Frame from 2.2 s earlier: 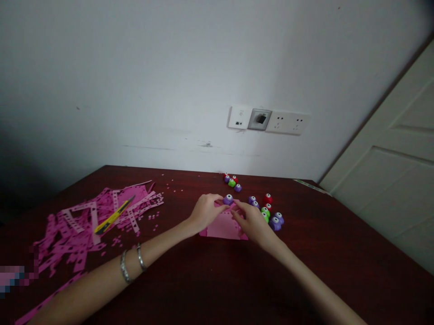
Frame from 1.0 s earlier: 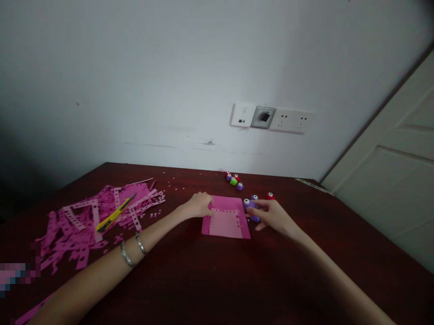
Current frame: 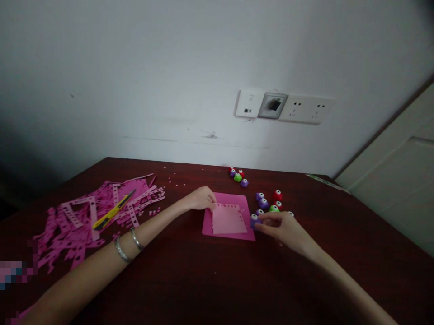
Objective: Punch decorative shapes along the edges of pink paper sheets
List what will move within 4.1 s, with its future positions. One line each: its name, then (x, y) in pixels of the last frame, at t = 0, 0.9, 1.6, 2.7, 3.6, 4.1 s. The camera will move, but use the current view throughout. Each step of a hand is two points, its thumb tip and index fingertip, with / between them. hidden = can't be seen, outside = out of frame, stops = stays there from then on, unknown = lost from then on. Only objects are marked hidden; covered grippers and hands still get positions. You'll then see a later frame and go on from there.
purple craft punch: (256, 220) (253, 223) (248, 226) stops
left hand: (215, 209)/(216, 209) (217, 205)/(217, 206) (219, 208)/(219, 209) (231, 233)/(229, 218) (242, 212)/(229, 221) (252, 227)/(238, 230)
right hand: (254, 224)/(256, 227) (252, 229)/(253, 227) (250, 233)/(248, 228) (249, 236)/(247, 230) (249, 220)/(257, 237) (243, 224)/(261, 242)

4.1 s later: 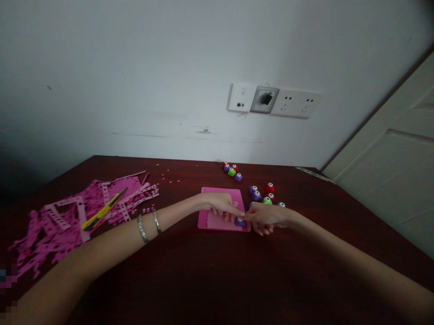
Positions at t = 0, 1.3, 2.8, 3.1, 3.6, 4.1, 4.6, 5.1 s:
purple craft punch: (240, 221) (240, 221) (255, 217) (253, 206) stops
purple craft punch: (227, 168) (227, 168) (227, 168) (227, 168) (227, 168) (226, 167) (225, 164) (222, 201)
left hand: (246, 218)/(232, 223) (225, 219)/(217, 216) (220, 222)/(215, 216) (222, 204)/(219, 205) (225, 170)/(223, 170) (228, 170)/(226, 171) (226, 167)/(222, 166) (221, 205)/(220, 198)
right hand: (237, 217)/(255, 233) (241, 212)/(253, 222) (258, 220)/(254, 214) (251, 221)/(246, 221) (249, 224)/(242, 225) (249, 224)/(244, 228) (250, 222)/(245, 226) (245, 217)/(241, 217)

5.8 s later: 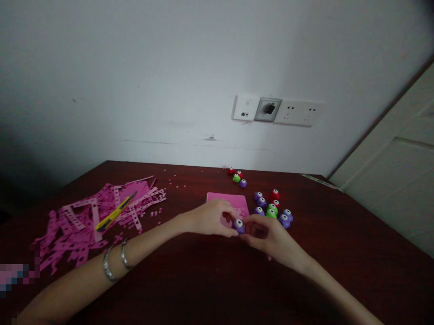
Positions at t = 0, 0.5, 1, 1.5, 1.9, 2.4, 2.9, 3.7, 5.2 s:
light pink paper sheet: (237, 211) (228, 221) (229, 220) (224, 210) (225, 211) (226, 212) (226, 212) (226, 218) (225, 221)
purple craft punch: (239, 227) (244, 218) (247, 216) (250, 219) (249, 221) (248, 222) (246, 223) (243, 228) (243, 230)
left hand: (238, 237)/(239, 227) (218, 208)/(213, 206) (216, 211)/(214, 209) (213, 199)/(213, 201) (214, 200)/(214, 201) (214, 201)/(215, 202) (215, 202)/(215, 203) (217, 207)/(217, 207) (237, 210)/(229, 219)
right hand: (242, 236)/(239, 229) (243, 225)/(246, 222) (248, 224)/(249, 219) (252, 228)/(252, 224) (250, 230)/(249, 224) (249, 230)/(248, 225) (249, 231)/(247, 225) (246, 235)/(243, 230) (242, 223)/(253, 241)

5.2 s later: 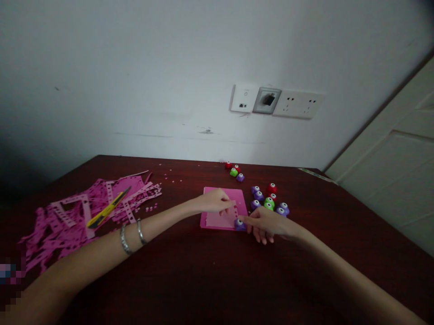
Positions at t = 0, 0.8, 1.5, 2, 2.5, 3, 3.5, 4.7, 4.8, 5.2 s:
purple craft punch: (240, 225) (240, 226) (240, 225) (240, 224) (246, 224) (255, 214) stops
left hand: (234, 205)/(226, 214) (248, 228)/(230, 228) (233, 207)/(225, 207) (220, 221)/(221, 211) (221, 220)/(220, 211) (220, 221)/(219, 211) (221, 221)/(219, 211) (230, 168)/(226, 168) (231, 167)/(226, 169) (227, 162)/(225, 161)
right hand: (239, 217)/(250, 235) (234, 220)/(249, 236) (240, 217)/(253, 233) (244, 231)/(240, 220) (247, 229)/(243, 223) (256, 218)/(254, 213) (260, 215)/(257, 206) (246, 229)/(239, 230) stops

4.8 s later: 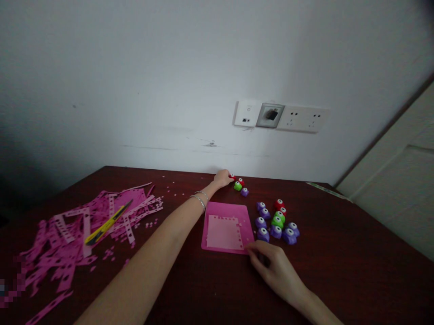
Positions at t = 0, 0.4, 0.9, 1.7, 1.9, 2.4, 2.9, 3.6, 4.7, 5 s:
red craft punch: (232, 178) (230, 173) (218, 210) (235, 248) (238, 247) (246, 246) (251, 236) (245, 223) (240, 225) (240, 226)
left hand: (235, 181)/(230, 182) (231, 176)/(229, 174) (217, 214)/(218, 209) (233, 253)/(242, 250) (234, 251)/(242, 245) (232, 226)/(231, 218) (223, 216)/(220, 218) (214, 213)/(211, 215) (214, 217)/(212, 218) (213, 217)/(211, 218)
right hand: (252, 253)/(245, 256) (252, 254)/(245, 257) (252, 253)/(245, 254) (240, 256)/(235, 248) (240, 254)/(238, 251) (246, 251)/(249, 251) (252, 243)/(252, 240) (246, 229)/(244, 227) (244, 230)/(241, 229) (243, 230)/(240, 229)

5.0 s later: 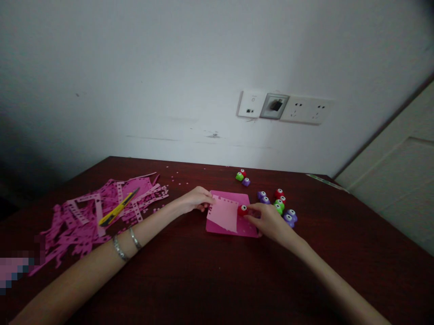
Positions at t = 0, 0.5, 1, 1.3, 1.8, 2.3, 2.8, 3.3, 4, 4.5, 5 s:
light pink paper sheet: (223, 212) (224, 213) (223, 214) (223, 214) (223, 213) (224, 213) (224, 213) (224, 213) (224, 214) (224, 215) (225, 222)

